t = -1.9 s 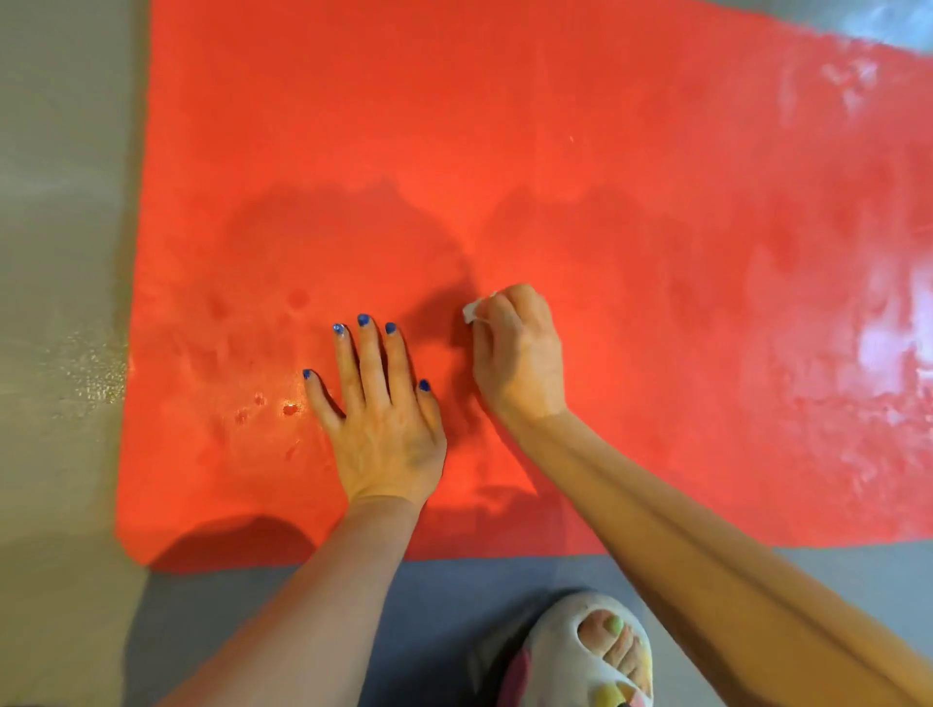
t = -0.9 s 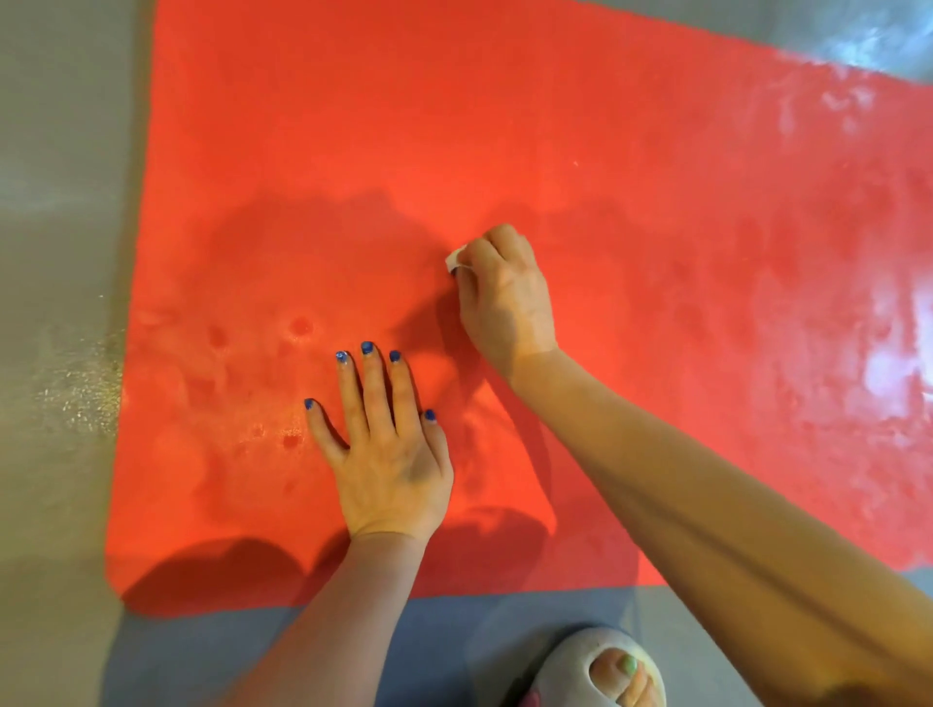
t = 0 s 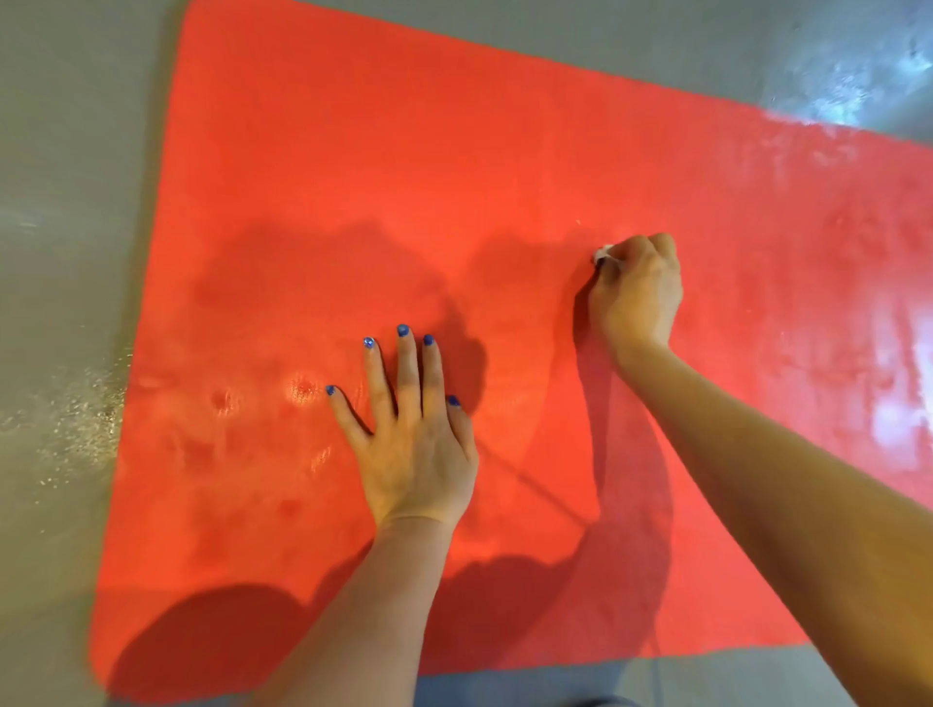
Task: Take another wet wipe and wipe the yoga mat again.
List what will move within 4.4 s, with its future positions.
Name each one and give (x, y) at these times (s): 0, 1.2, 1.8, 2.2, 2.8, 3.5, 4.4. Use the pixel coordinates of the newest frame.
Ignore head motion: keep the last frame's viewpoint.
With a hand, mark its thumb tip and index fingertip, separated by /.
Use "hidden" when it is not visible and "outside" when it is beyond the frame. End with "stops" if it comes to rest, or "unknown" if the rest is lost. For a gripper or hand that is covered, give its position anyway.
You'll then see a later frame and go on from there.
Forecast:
crumpled white wet wipe: (605, 257) (570, 182) (513, 143) (463, 134) (575, 76) (653, 139) (684, 117)
left hand: (443, 402)/(417, 342) (444, 405)/(423, 349) (463, 359)/(446, 300) (463, 359)/(446, 303) (465, 359)/(448, 301) (462, 359)/(445, 301) (536, 371)/(517, 316)
right hand: (617, 260)/(613, 265) (580, 182)/(574, 174) (529, 171)/(516, 154) (475, 160)/(472, 164) (576, 86)/(569, 112) (660, 156)/(650, 148) (684, 155)/(670, 157)

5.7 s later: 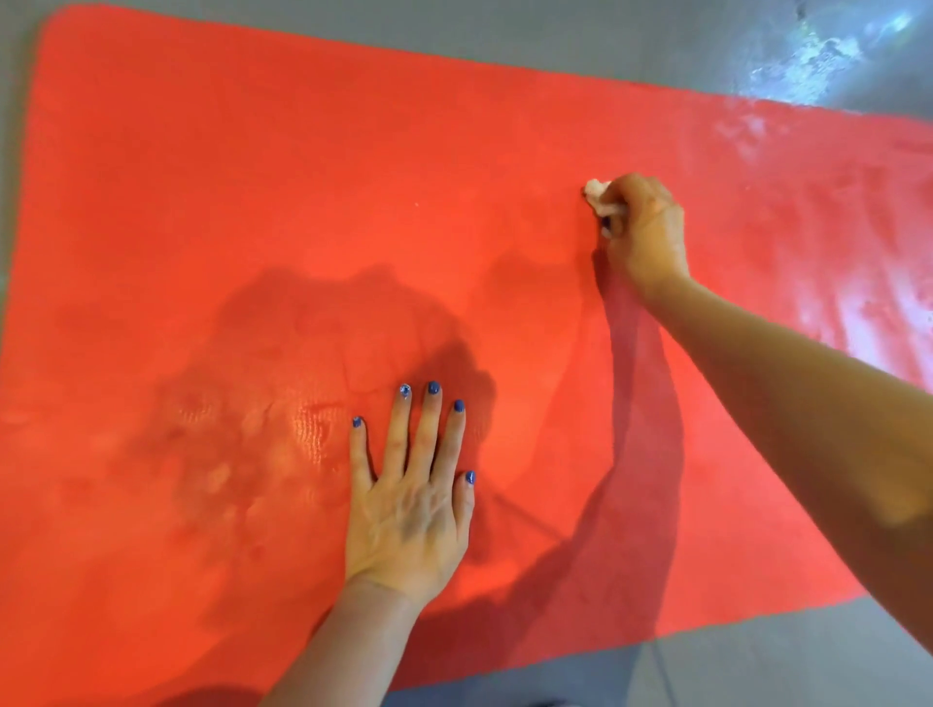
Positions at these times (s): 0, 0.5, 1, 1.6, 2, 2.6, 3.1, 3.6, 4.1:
crumpled white wet wipe: (599, 197) (578, 236) (551, 299) (557, 369) (520, 423) (599, 459) (639, 512) (643, 552) (668, 595)
left hand: (460, 474)/(447, 407) (460, 470)/(446, 403) (460, 469)/(446, 404) (464, 478)/(447, 408) (446, 531)/(442, 458) (447, 529)/(440, 456) stops
right hand: (615, 221)/(609, 217) (591, 256)/(575, 254) (563, 316)/(545, 311) (575, 401)/(550, 381) (535, 459)/(510, 444) (623, 497)/(589, 464) (655, 540)/(631, 515) (662, 578)/(638, 559) (685, 618)/(659, 600)

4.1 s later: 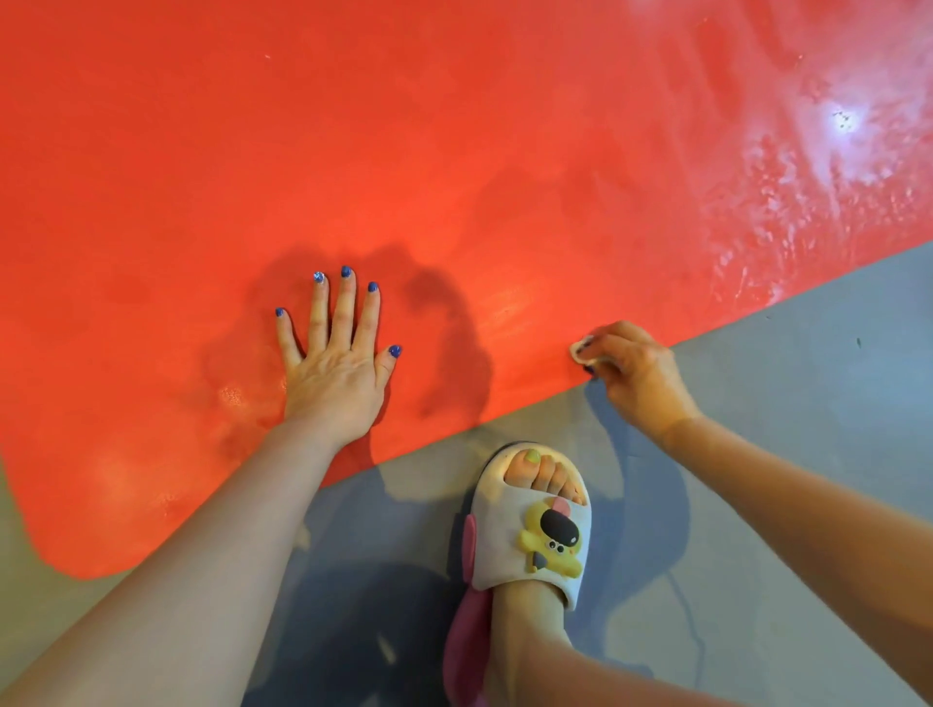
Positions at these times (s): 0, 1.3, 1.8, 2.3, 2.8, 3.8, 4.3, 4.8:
red yoga mat: (437, 189) (480, 169) (448, 130) (288, 205) (273, 209) (159, 235) (76, 257) (76, 257)
crumpled white wet wipe: (583, 351) hidden hidden hidden hidden hidden hidden (274, 408)
left hand: (390, 341)/(362, 282) (378, 417)/(476, 329) (180, 408)/(324, 301) outside (135, 501)/(233, 372) outside/(44, 433) (28, 418)/outside (32, 405)/outside
right hand: (599, 364)/(577, 357) (653, 351)/(587, 275) (577, 335)/(491, 251) (401, 420)/(283, 383) (396, 411)/(341, 371) (272, 484)/(275, 416) (101, 506)/(98, 456) (290, 413)/(277, 403)

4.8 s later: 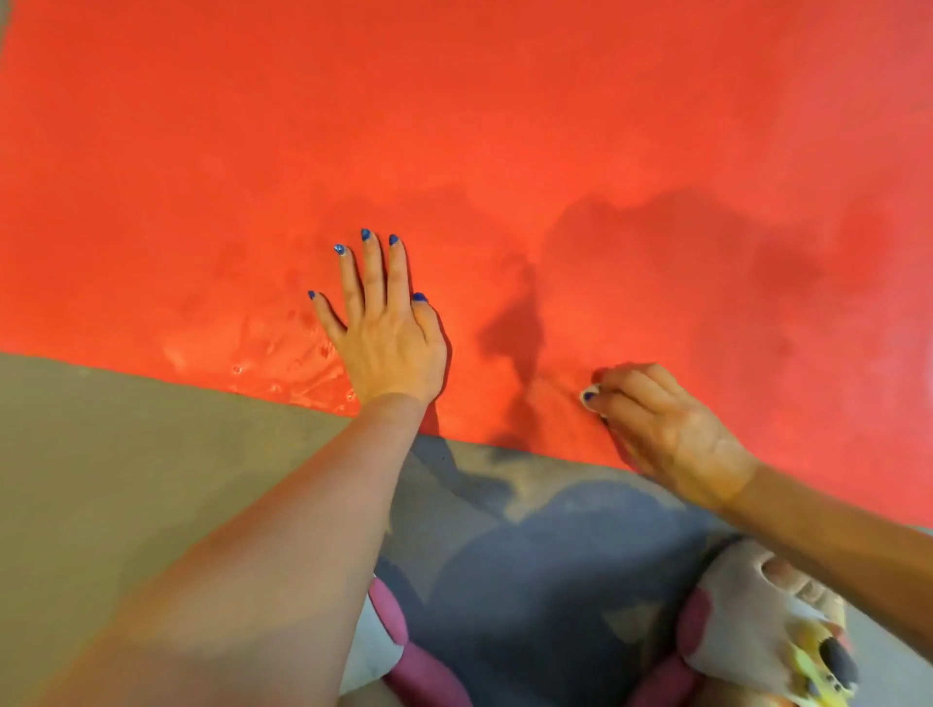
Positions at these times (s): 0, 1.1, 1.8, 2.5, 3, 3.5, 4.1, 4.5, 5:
crumpled white wet wipe: (589, 396) (591, 354) (515, 268) (546, 237) (459, 183) (444, 143) (586, 142) (574, 140) (535, 125)
left hand: (410, 304)/(386, 240) (413, 301)/(386, 240) (412, 302)/(387, 240) (455, 268)/(412, 226) (455, 268)/(412, 229) (452, 270)/(410, 231) (482, 229)/(436, 193) (508, 214)/(462, 172) (508, 214)/(464, 176)
right hand: (609, 410)/(589, 393) (592, 364)/(582, 351) (531, 273)/(521, 270) (557, 236)/(545, 236) (483, 183)/(463, 189) (472, 145)/(456, 139) (605, 132)/(597, 138) (592, 124)/(581, 128) (556, 114)/(546, 123)

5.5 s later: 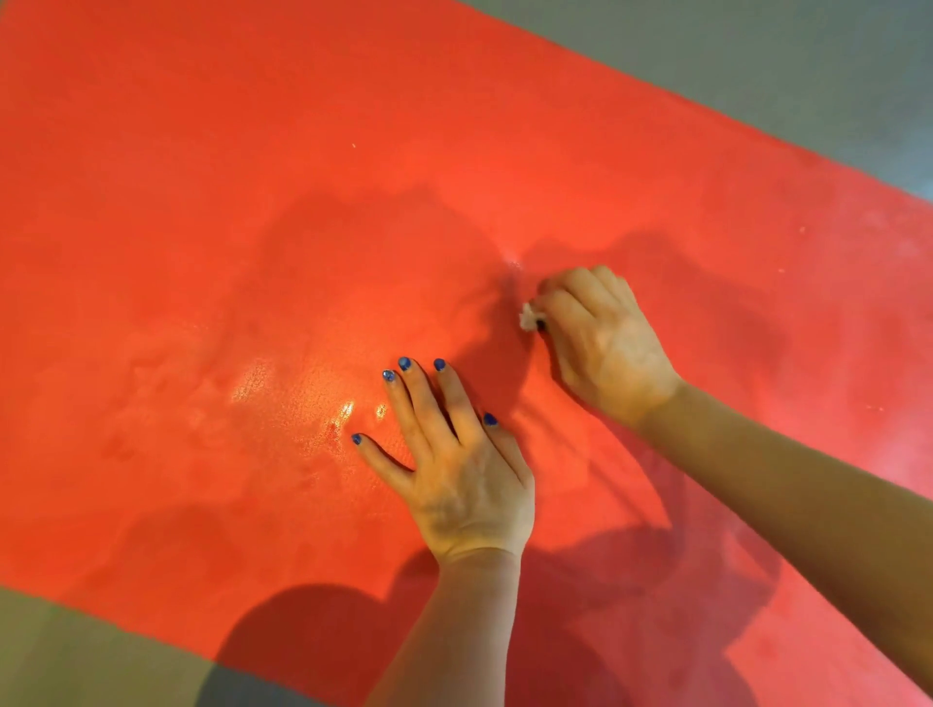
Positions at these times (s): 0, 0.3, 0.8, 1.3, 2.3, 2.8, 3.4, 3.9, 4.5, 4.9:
crumpled white wet wipe: (529, 316) (504, 235) (572, 327) (576, 318) (570, 99) (603, 75) (567, 143) (607, 188) (752, 180) (793, 151)
left hand: (475, 425)/(434, 371) (476, 424)/(432, 372) (478, 423)/(437, 367) (503, 369)/(455, 312) (505, 364)/(457, 309) unknown
right hand: (548, 296)/(541, 309) (511, 222)/(520, 246) (586, 317)/(584, 326) (586, 302)/(586, 314) (587, 97)/(588, 111) (632, 81)/(611, 86) (585, 148)/(584, 161) (625, 199)/(624, 203) (772, 198)/(758, 200) (822, 162)/(800, 164)

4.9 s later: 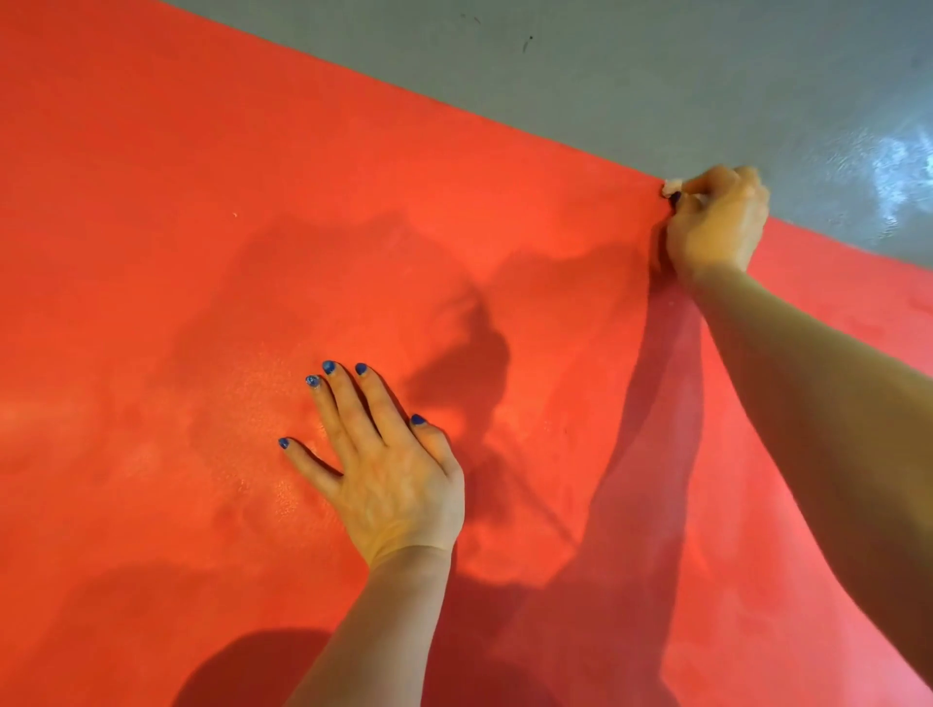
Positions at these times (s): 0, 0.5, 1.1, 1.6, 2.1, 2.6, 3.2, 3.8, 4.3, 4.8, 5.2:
crumpled white wet wipe: (672, 188) (588, 278) (479, 312) (472, 348) (610, 423) (608, 424) (610, 463) (540, 455) (541, 469) (584, 490) (534, 496)
left hand: (404, 424)/(353, 374) (407, 422)/(355, 372) (405, 424)/(352, 371) (406, 423)/(353, 370) (407, 421)/(353, 370) (464, 514)/(432, 445) (465, 514)/(433, 445) (463, 515)/(433, 445) (467, 514)/(437, 442) (385, 600)/(373, 522) (382, 598)/(362, 522)
right hand: (696, 197)/(681, 199) (604, 288)/(595, 290) (505, 309)/(492, 320) (499, 340)/(482, 352) (645, 418)/(621, 413) (640, 419)/(617, 420) (649, 500)/(599, 465) (547, 450)/(542, 449) (553, 473)/(539, 469) (613, 505)/(600, 498) (564, 506)/(548, 502)

